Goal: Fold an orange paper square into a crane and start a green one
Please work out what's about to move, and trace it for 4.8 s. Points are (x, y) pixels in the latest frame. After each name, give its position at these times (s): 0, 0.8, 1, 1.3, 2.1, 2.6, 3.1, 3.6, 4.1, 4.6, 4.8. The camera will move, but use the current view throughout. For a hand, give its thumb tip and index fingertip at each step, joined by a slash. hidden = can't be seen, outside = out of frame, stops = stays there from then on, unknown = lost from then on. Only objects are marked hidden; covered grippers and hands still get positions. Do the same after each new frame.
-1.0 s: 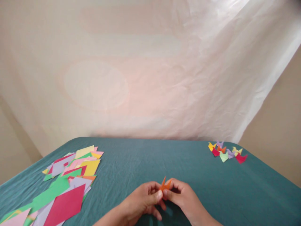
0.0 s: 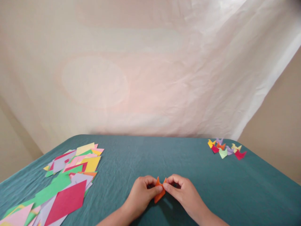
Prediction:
orange paper crane being folded: (160, 190) (160, 189) (159, 189) (160, 189) (161, 185) (160, 185) (161, 185) (162, 185) (160, 184) (160, 186) (160, 180)
left hand: (164, 187)/(162, 193) (163, 185)/(162, 191) (163, 184)/(162, 191) (162, 184)/(161, 190) (160, 186)/(159, 194) (160, 185)/(160, 192) (161, 183)/(159, 189) (161, 183)/(158, 189) (159, 178)/(161, 187) (161, 179)/(164, 187) (163, 184)/(160, 190)
right hand: (165, 184)/(165, 189) (165, 184)/(165, 189) (165, 184)/(166, 189) (165, 184)/(166, 189) (165, 188)/(166, 195) (164, 186)/(165, 192) (165, 184)/(167, 191) (164, 184)/(166, 191) (166, 180)/(163, 186) (165, 181)/(166, 186) (163, 185)/(165, 189)

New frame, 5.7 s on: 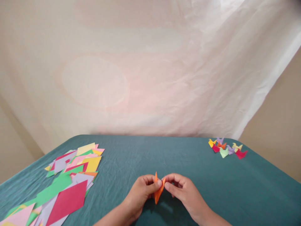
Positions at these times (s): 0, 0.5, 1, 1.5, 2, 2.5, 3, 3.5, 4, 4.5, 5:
right hand: (165, 184)/(162, 184) (166, 185)/(163, 182) (165, 187)/(163, 183) (165, 186)/(163, 184) (167, 186)/(166, 189) (166, 187)/(166, 190) (166, 187)/(166, 189) (165, 186)/(165, 189) (166, 185)/(166, 189) (167, 184)/(167, 191) (167, 187)/(165, 188)

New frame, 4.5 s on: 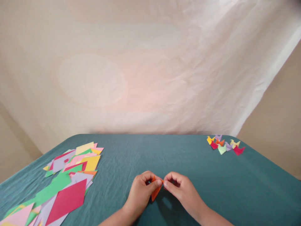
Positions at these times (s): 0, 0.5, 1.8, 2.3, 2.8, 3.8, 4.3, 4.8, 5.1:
left hand: (162, 179)/(161, 186) (163, 181)/(160, 189) (164, 183)/(161, 190) (163, 186)/(161, 189) (163, 183)/(161, 188) (163, 182)/(160, 186) stops

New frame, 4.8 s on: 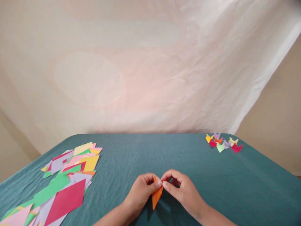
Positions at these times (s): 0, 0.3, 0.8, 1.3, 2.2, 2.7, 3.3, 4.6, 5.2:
orange paper crane being folded: (157, 192) (157, 191) (156, 190) (157, 189) (159, 179) (157, 180) (159, 176) (158, 178) (159, 182)
left hand: (163, 180)/(161, 189) (163, 179)/(161, 188) (163, 180)/(161, 188) (164, 182)/(161, 176) (160, 177)/(159, 179) (159, 179)/(159, 181) (159, 178)/(158, 176) (163, 179)/(160, 178) (163, 179)/(160, 182)
right hand: (164, 183)/(163, 184) (166, 176)/(164, 182) (164, 180)/(162, 183) (164, 179)/(164, 183) (165, 176)/(162, 181) (163, 178)/(162, 184) stops

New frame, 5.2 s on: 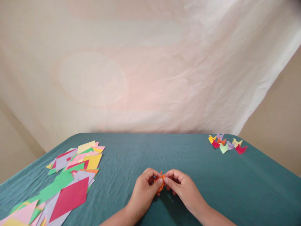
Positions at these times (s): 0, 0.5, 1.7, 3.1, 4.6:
left hand: (165, 179)/(162, 182) (164, 180)/(161, 185) (163, 180)/(162, 185) (167, 180)/(165, 188) (166, 180)/(164, 187)

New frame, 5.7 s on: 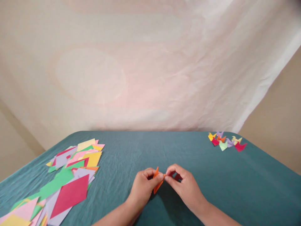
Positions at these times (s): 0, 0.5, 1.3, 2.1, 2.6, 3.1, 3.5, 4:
orange paper crane being folded: (159, 181) (159, 181) (157, 179) (156, 177) (156, 176) (158, 173) (159, 175) (159, 177)
left hand: (165, 174)/(163, 182) (166, 176)/(165, 182) (165, 172)/(164, 177) (164, 173)/(163, 177) (164, 171)/(164, 176) (164, 172)/(163, 176) (165, 176)/(165, 179) (163, 176)/(165, 178)

